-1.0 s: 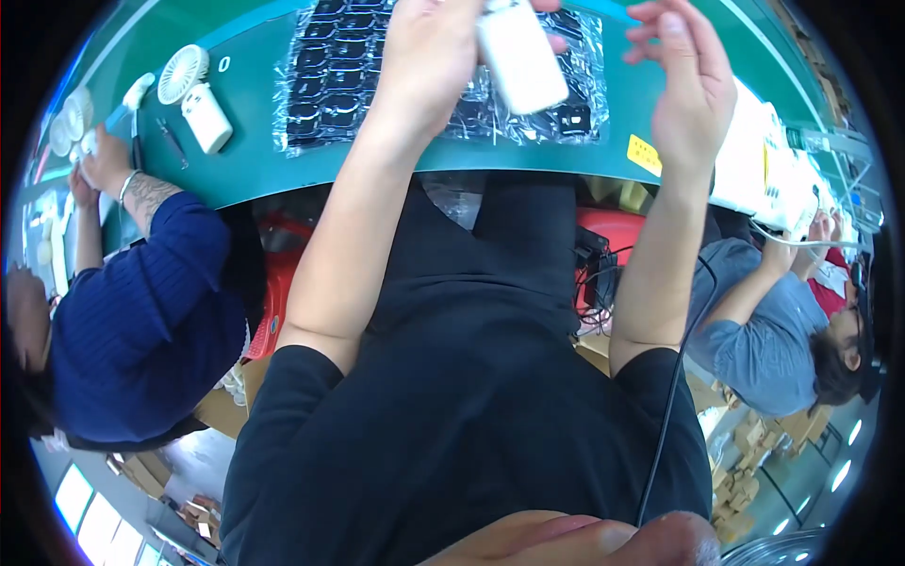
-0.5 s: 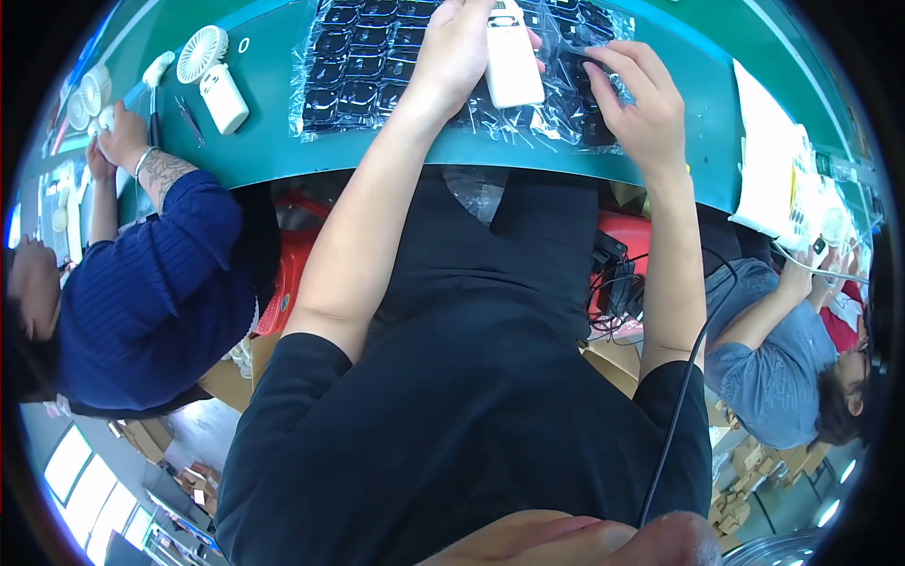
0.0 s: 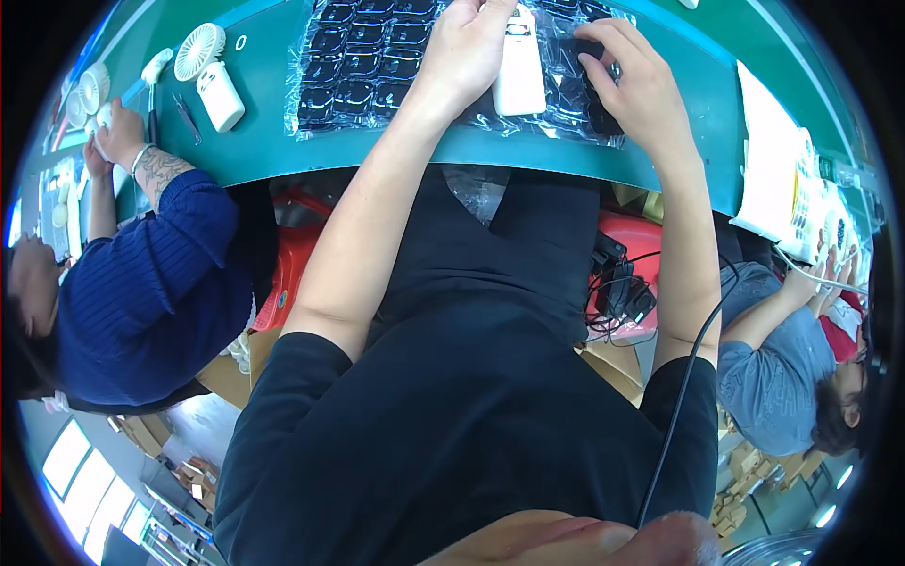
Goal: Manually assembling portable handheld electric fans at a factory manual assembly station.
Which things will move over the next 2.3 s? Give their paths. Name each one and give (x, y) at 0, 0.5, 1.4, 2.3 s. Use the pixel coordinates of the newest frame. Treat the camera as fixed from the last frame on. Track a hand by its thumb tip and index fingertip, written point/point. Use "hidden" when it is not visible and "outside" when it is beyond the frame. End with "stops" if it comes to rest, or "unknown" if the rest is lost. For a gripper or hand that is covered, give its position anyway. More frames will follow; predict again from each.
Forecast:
white handheld fan: (519, 51) (509, 54) (517, 54) (560, 51)
small black cover panel: hidden (585, 54) (610, 76) (566, 49)
left hand: outside/(532, 3) outside/(527, 9) outside/(531, 8) outside
right hand: (585, 57)/(581, 35) (591, 60)/(595, 40) (603, 73)/(607, 61) (594, 45)/(605, 26)

